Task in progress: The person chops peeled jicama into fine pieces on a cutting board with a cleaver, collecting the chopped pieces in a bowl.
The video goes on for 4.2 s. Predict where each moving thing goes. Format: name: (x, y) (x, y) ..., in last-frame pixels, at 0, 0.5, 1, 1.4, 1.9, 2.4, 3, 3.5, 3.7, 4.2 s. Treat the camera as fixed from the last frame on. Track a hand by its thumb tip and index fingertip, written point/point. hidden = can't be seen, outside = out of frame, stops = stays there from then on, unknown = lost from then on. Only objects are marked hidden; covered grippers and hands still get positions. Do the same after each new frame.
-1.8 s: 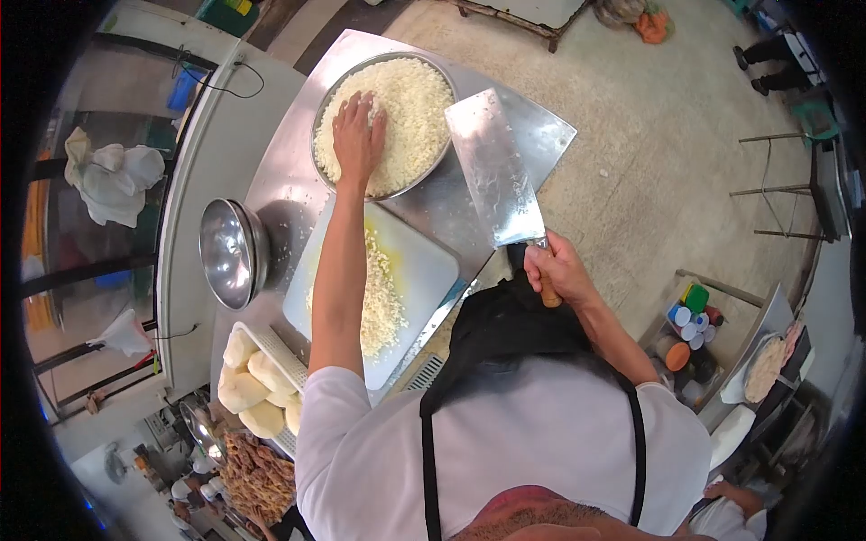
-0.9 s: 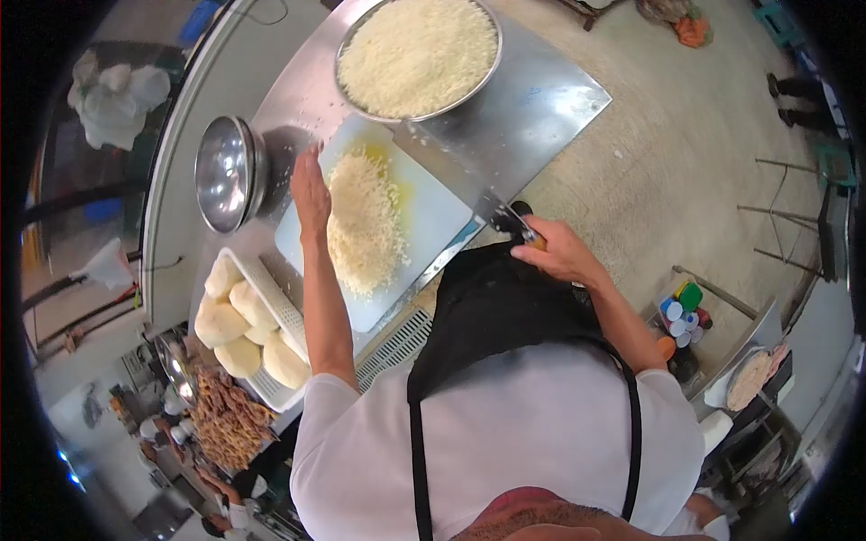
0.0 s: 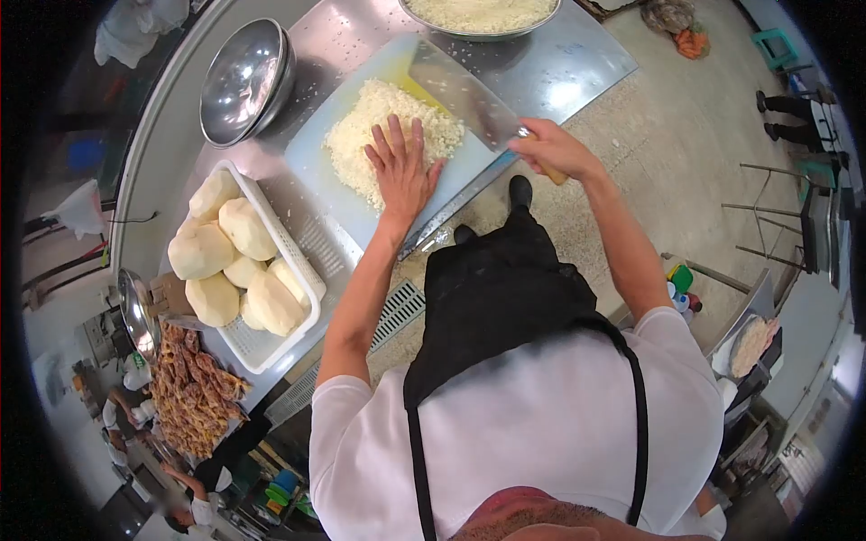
cleaver with wooden handle: (474, 103) (446, 135) (484, 84) (532, 29) (596, 60) (619, 63) (620, 74) (506, 93) (443, 73) (402, 126)
pile of finely chopped jicama: (390, 139) (383, 141) (397, 116) (398, 150) (398, 150) (398, 150) (398, 150) (398, 150) (389, 140) (376, 151)
left hand: (442, 160)/(417, 122) (443, 123)/(410, 105) (475, 70)/(447, 40) outside outside outside outside (312, 119)/(307, 102) (344, 125)/(343, 110) (425, 175)/(379, 144)
right hand: (511, 146)/(512, 141) (461, 195)/(460, 188) (502, 159)/(492, 151) (545, 68)/(542, 71) (616, 122)/(608, 123) (629, 119)/(621, 120) (628, 139)/(621, 138) (569, 159)/(569, 140) (502, 104)/(494, 83) (453, 157)/(450, 139)

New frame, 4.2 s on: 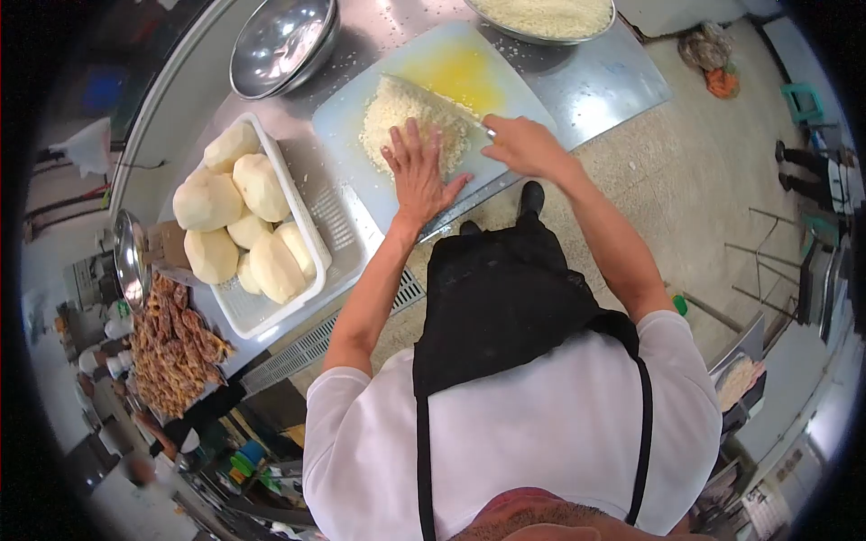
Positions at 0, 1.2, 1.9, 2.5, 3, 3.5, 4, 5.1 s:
cleaver with wooden handle: (444, 108) (535, 70) (614, 81) (654, 79) (660, 89) (587, 100) (428, 74) (447, 138)
pile of finely chopped jicama: (413, 128) (477, 61) (482, 109) (482, 109) (482, 109) (482, 109) (416, 129) (405, 118)
left hand: (457, 162)/(418, 122) (534, 45)/(510, 7) outside outside outside (391, 25)/(396, 23) (372, 122)/(372, 107) (445, 124)/(403, 105)
right hand: (490, 148)/(489, 131) (546, 132)/(538, 131) (636, 140)/(627, 141) (663, 135)/(651, 130) (668, 153)/(657, 148) (626, 171)/(628, 170) (485, 108)/(477, 89) (467, 198)/(460, 194)

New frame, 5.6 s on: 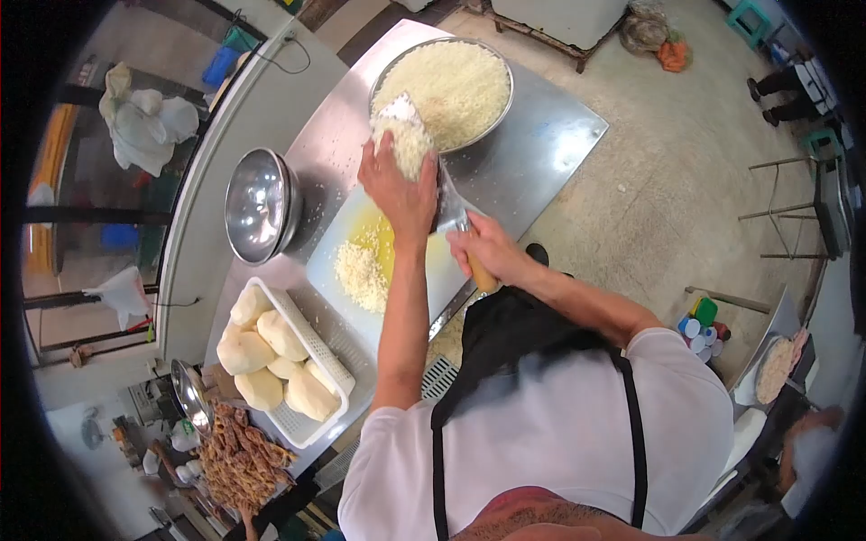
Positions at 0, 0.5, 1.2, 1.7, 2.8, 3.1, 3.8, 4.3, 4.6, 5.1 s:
cleaver with wooden handle: (433, 176) (511, 172) (567, 154) (580, 158) (578, 152) (523, 188) (360, 279) (435, 235) (384, 291) (428, 145)
pile of finely chopped jicama: (361, 273) (361, 273) (361, 273) (361, 273) (361, 273) (361, 273) (353, 328) (352, 320) (343, 306) (409, 116)
left hand: (432, 156)/(390, 134) (449, 52)/(430, 36) (473, 50)/(461, 39) (487, 55)/(475, 35) (409, 70)/(411, 47) (329, 184)/(328, 166) (328, 315)/(324, 295) (390, 295)/(364, 274) (383, 275)/(353, 274) (424, 118)/(389, 103)
right hand: (447, 234)/(447, 235) (550, 228)/(547, 231) (593, 217)/(588, 221) (600, 217)/(593, 218) (602, 217)/(600, 217) (572, 254)/(574, 244) (414, 277)/(403, 270) (474, 258)/(477, 258) (416, 325)/(421, 325) (444, 193)/(446, 204)

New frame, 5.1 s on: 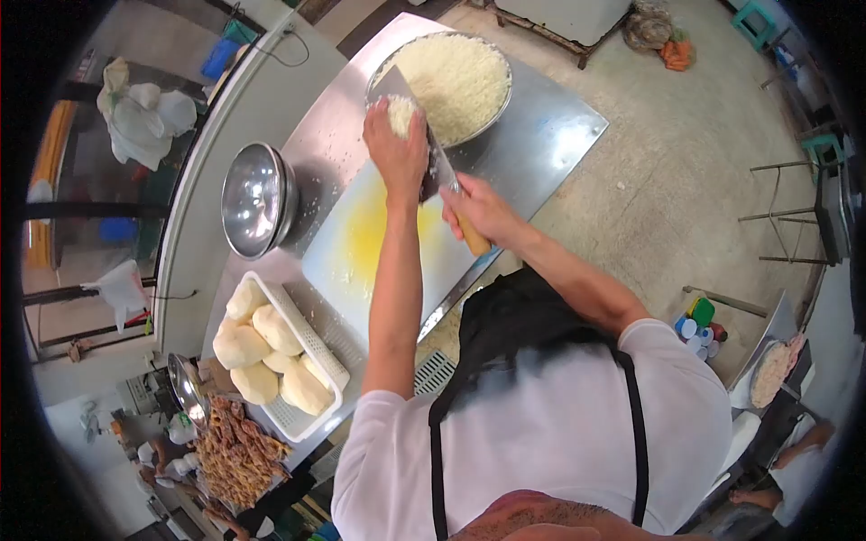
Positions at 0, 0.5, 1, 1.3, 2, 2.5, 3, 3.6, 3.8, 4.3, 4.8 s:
cleaver with wooden handle: (422, 142) (507, 185) (465, 217) (355, 242) (399, 272) (516, 171) (566, 113) (564, 116) (561, 111) (507, 91) (367, 326)
left hand: (419, 114)/(384, 99) (440, 44)/(433, 34) (336, 247)/(317, 243) (392, 311)/(352, 307) (402, 241)/(368, 238) (437, 58)/(428, 37) (454, 49)/(438, 34) (398, 70)/(381, 64) (390, 62)/(370, 58) (327, 200)/(295, 197) (298, 386)/(284, 396)
right hand: (437, 191)/(440, 202) (558, 241)/(557, 245) (528, 256)/(524, 239) (410, 257)/(400, 242) (435, 311)/(435, 308) (537, 244)/(536, 240) (586, 178)/(582, 176) (591, 176)/(585, 175) (589, 173)/(587, 174) (546, 166)/(544, 160) (409, 339)/(414, 333)

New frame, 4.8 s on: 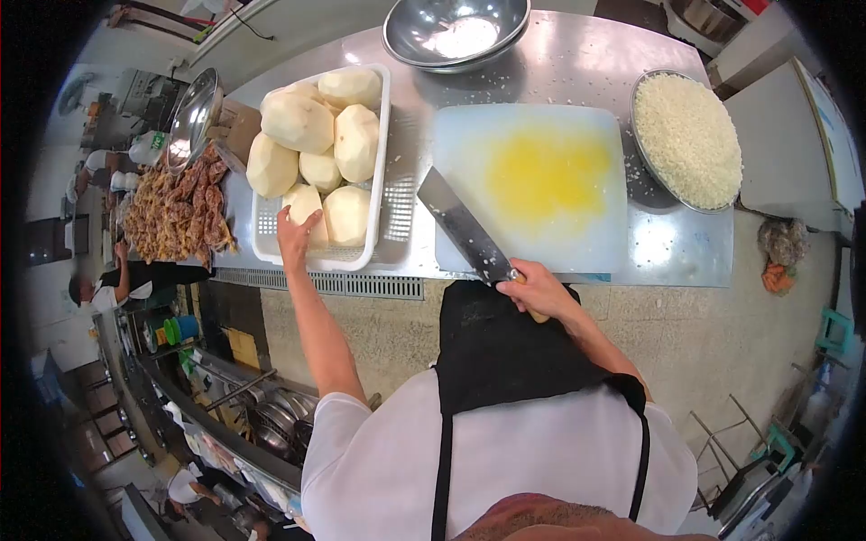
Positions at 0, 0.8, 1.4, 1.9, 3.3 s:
cleaver with wooden handle: (468, 233) (562, 187) (565, 190) (561, 188) (522, 175)
peeled jicama wedge: (304, 215) (512, 189) (508, 184) (514, 181) (522, 174)
left hand: (318, 211)/(289, 205) (480, 187)/(500, 159) (518, 189)/(491, 146) (500, 208)/(516, 182) (505, 190)/(512, 171)
right hand: (499, 284)/(503, 281) (582, 242)/(579, 247) (585, 248)/(582, 246) (583, 242)/(580, 250) (552, 240)/(560, 236)

